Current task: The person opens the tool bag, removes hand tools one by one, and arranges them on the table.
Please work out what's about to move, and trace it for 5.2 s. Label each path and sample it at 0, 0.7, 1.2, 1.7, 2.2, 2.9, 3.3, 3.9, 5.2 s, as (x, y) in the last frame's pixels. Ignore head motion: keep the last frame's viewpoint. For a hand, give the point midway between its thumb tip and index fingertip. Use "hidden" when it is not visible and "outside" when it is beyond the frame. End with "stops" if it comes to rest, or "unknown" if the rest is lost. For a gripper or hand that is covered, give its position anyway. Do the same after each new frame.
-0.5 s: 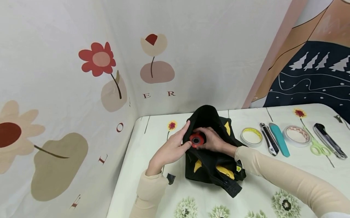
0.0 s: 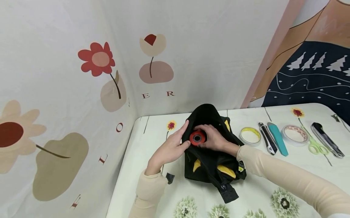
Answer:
red tape roll: (197, 139) (199, 136) (206, 130) (216, 125) (237, 122) (274, 119) (299, 118) (327, 122) (339, 136)
right hand: (192, 137) (193, 134) (201, 129) (212, 125) (234, 121) (272, 119) (298, 117) (329, 120) (345, 132)

